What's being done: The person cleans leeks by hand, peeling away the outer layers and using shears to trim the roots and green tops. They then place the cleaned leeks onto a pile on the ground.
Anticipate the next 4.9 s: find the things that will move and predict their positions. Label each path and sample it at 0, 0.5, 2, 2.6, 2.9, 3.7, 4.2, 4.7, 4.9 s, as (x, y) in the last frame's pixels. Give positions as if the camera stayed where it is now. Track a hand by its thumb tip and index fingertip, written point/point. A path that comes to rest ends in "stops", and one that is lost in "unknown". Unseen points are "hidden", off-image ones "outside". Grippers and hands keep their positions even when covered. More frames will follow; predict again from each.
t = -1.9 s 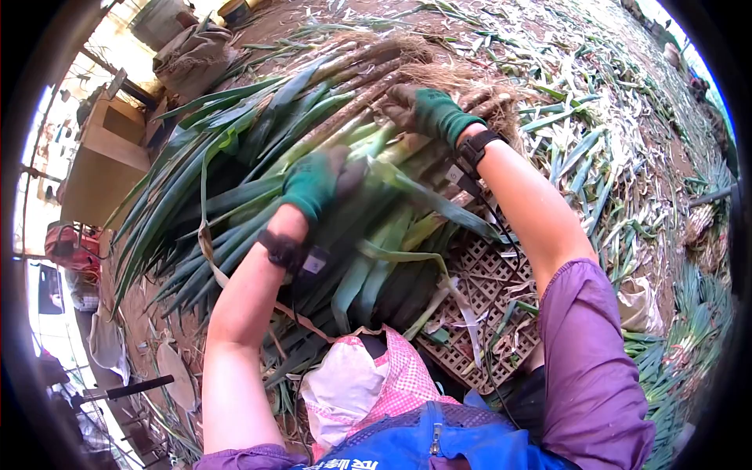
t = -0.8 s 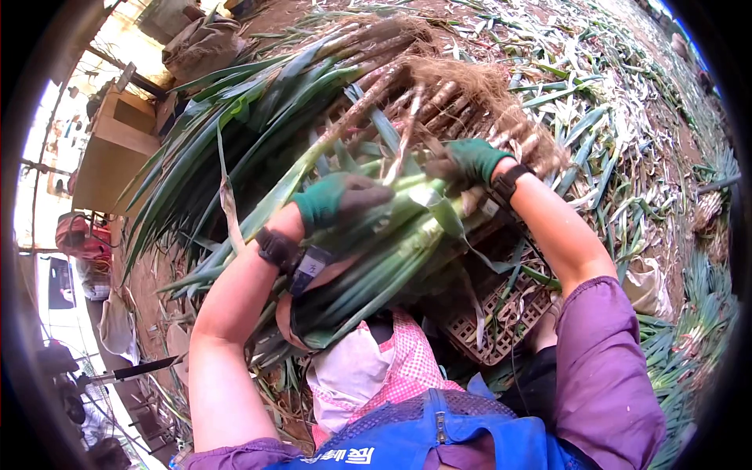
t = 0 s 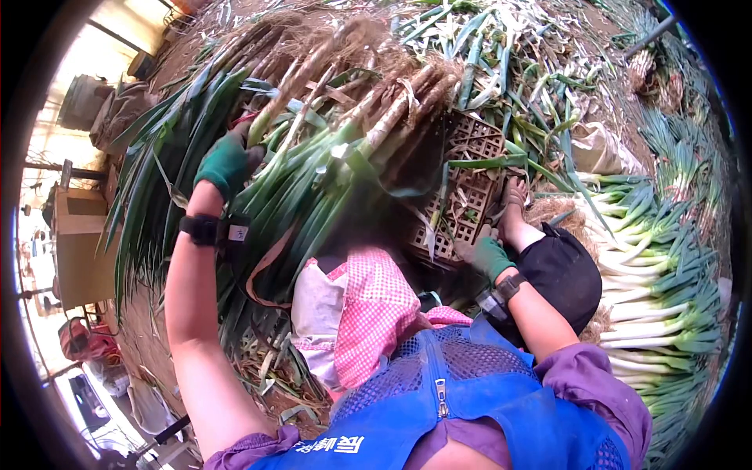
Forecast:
metal air gun with hose: hidden hidden (527, 194) (481, 265) (472, 297) (471, 300) (469, 293) (473, 309) (476, 312)
long leek: (259, 127) (415, 191) (455, 208) (428, 253) (421, 230) (444, 235) (441, 234) (443, 257) (458, 267)
left hand: (258, 147)/(255, 132) (426, 209)/(410, 205) (495, 214)/(481, 210) (499, 279)/(482, 268) (410, 245)/(394, 236) (423, 234)/(409, 238) (414, 226)/(401, 231) (432, 260)/(417, 254) (452, 264)/(427, 256)
right hand: (455, 244)/(486, 227) (439, 309)/(433, 312) (522, 218)/(513, 215) (471, 264)/(468, 244) (471, 327)/(472, 288) (477, 338)/(476, 304) (475, 331)/(474, 299) (481, 356)/(476, 319) (485, 358)/(481, 325)

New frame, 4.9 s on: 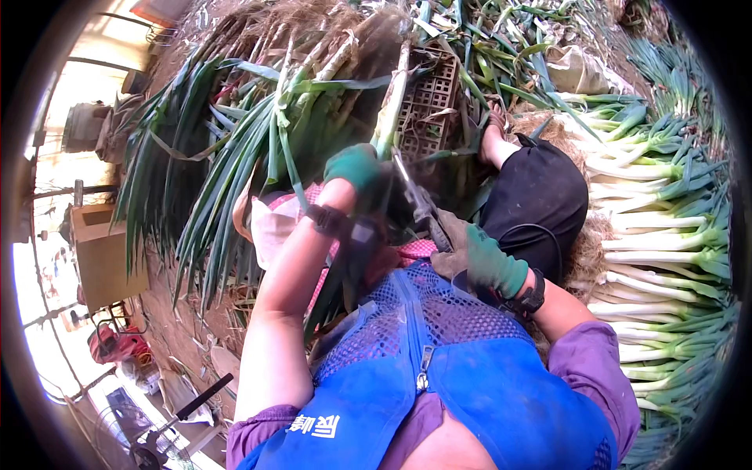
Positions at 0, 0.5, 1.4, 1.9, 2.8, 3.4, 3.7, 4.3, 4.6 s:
metal air gun with hose: (418, 202) (423, 131) (421, 103) (418, 108) (429, 180) (417, 189) (426, 149) (432, 117) (425, 112)
long leek: (380, 150) (386, 161) (381, 181) (378, 178) (364, 156) stops
thin leek: hidden hidden hidden hidden (324, 98) (376, 125) (377, 141) (374, 152) (369, 154)
left hand: (393, 163)/(372, 164) (389, 179)/(372, 181) (375, 195)/(368, 210) (377, 201)/(366, 207) (333, 112)/(333, 107) (375, 143)/(370, 152) (368, 151)/(361, 162) (361, 161)/(354, 170) (358, 167)/(350, 173)
right hand: (438, 256)/(430, 219) (420, 160)/(430, 151) (419, 128)/(420, 129) (416, 133)/(417, 127) (433, 214)/(441, 207) (430, 232)/(427, 198) (426, 181)/(430, 171) (427, 139)/(441, 134) (418, 140)/(436, 129)

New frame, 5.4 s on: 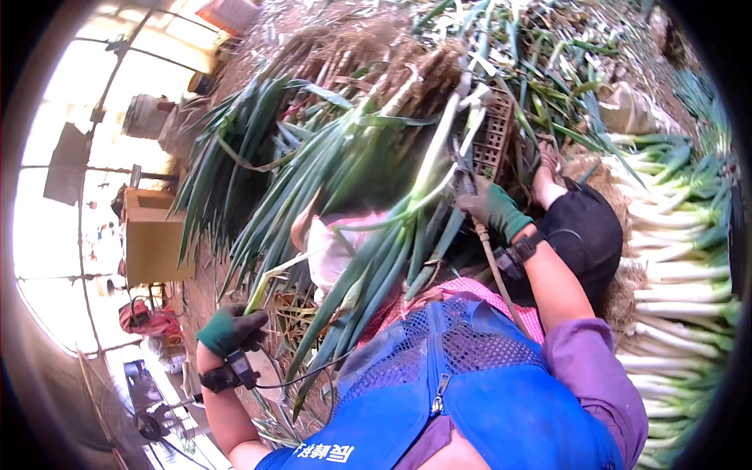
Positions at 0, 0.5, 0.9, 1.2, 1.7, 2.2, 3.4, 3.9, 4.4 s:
bundle of unpeeled leeks: (341, 141) (341, 141) (341, 141) (341, 141) (346, 135) (358, 139) (365, 146) stops
metal air gun with hose: (464, 176) (457, 177) (477, 180) (468, 179) (470, 181) (473, 186) (459, 214) (482, 149) (484, 143)
long leek: hidden hidden hidden hidden (366, 142) (376, 140) (434, 169) (448, 188) (446, 209)
left hand: (266, 312)/(264, 318) (120, 313)/(114, 319) (348, 125)/(330, 121) (358, 136)/(343, 133) (372, 163)/(360, 157) (381, 165)/(370, 159) (417, 163)/(405, 152) (452, 213)/(427, 206) (449, 230)/(432, 210)
right hand: (461, 200)/(473, 189) (456, 200)/(460, 185) (468, 199)/(487, 171) (464, 202)/(486, 174) (465, 206)/(486, 182) (469, 209)/(484, 201) (470, 253)/(471, 228) (474, 172)/(484, 169) (478, 169)/(492, 167)

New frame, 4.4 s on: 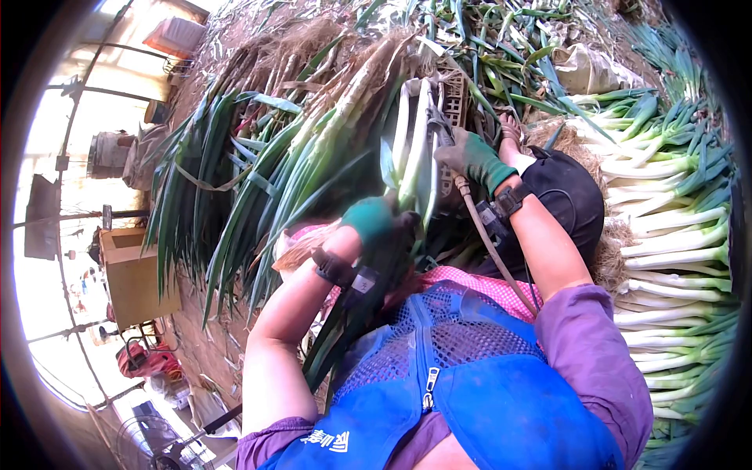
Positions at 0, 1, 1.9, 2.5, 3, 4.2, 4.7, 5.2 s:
metal air gun with hose: (439, 123) (441, 183) (421, 207) (413, 213) (437, 162) (433, 99) (440, 117) (408, 137)
long leek: (407, 197) (409, 180) (409, 180) (409, 180) (409, 180) hidden hidden hidden
long leek: hidden (312, 145) (373, 155) (378, 158) (381, 165) (390, 185) (410, 197) (399, 181)
left hand: (415, 218)/(396, 201) (314, 166)/(300, 154) (360, 154)/(354, 163) (380, 190)/(365, 170) (378, 172)/(380, 174) (378, 219)/(384, 201) (404, 223)/(397, 224) (327, 172)/(304, 150)
right hand: (437, 151)/(452, 147) (447, 220)/(452, 201) (432, 247)/(432, 223) (432, 250)/(426, 219) (435, 198)/(444, 188) (437, 127)/(430, 126) (432, 144)/(444, 141) (408, 166)/(416, 145)

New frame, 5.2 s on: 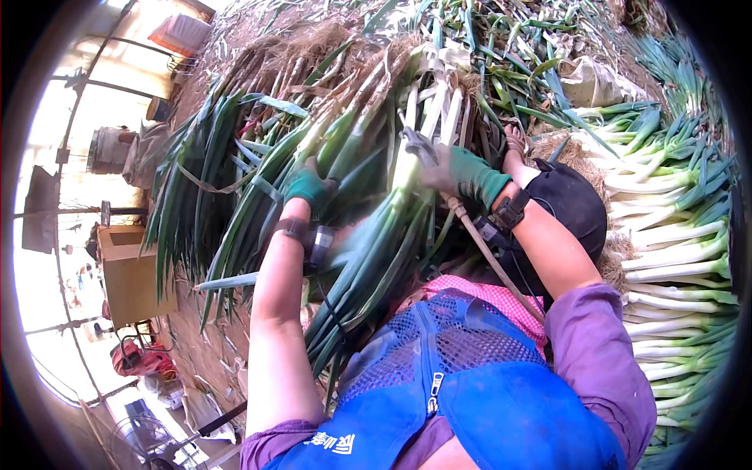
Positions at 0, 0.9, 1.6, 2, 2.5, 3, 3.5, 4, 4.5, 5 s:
metal air gun with hose: (419, 148) (443, 183) (438, 185) (410, 203) (434, 154) (423, 166) (440, 121) (428, 131) (442, 120) (469, 117)
thick leek: (327, 159) (357, 144) (345, 155) (365, 150) (370, 147) (370, 146) (374, 153) (374, 154) (373, 155) (372, 146)
left hand: (334, 179)/(311, 156) (365, 164)/(342, 157) (334, 177)/(328, 157) (361, 174)/(354, 159) (366, 150)/(348, 159) (360, 146)/(349, 162) (360, 157)/(357, 165) (363, 152)/(358, 168) (365, 158)/(359, 171) (375, 144)/(363, 129)
right hand: (420, 178)/(426, 156) (445, 214)/(451, 196) (442, 223)/(442, 200) (426, 245)/(423, 215) (431, 193)/(439, 182) (428, 202)/(429, 173) (433, 141)/(454, 143) (430, 153)/(445, 148) (437, 146)/(454, 136) (457, 134)/(480, 134)

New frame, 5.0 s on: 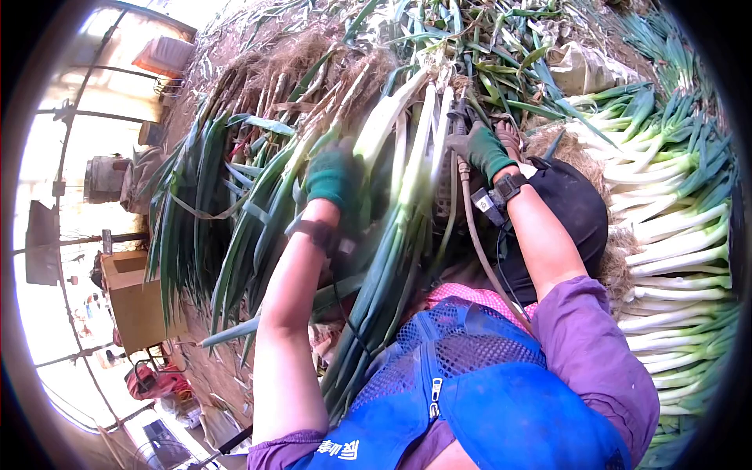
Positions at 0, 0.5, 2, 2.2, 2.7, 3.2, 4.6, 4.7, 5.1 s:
bunch of peeled leeks: hidden (402, 178) (358, 249) (363, 244) (389, 213) (414, 253) (321, 236) (315, 242) (357, 249)
left hand: (363, 160)/(350, 145) (408, 174)/(397, 190) (335, 239)/(355, 211) (344, 256)/(354, 224) (369, 227)/(379, 190) (420, 257)/(430, 170) (332, 164)/(352, 99) (316, 184)/(344, 101) (398, 271)/(421, 128)
right hand: (447, 142)/(472, 138) (428, 155)/(421, 157) (410, 132)/(353, 132) (403, 84)/(359, 90) (495, 15)/(428, 15) (584, 36)/outside (427, 105)/(404, 6) (453, 57)/outside (369, 57)/(340, 28)

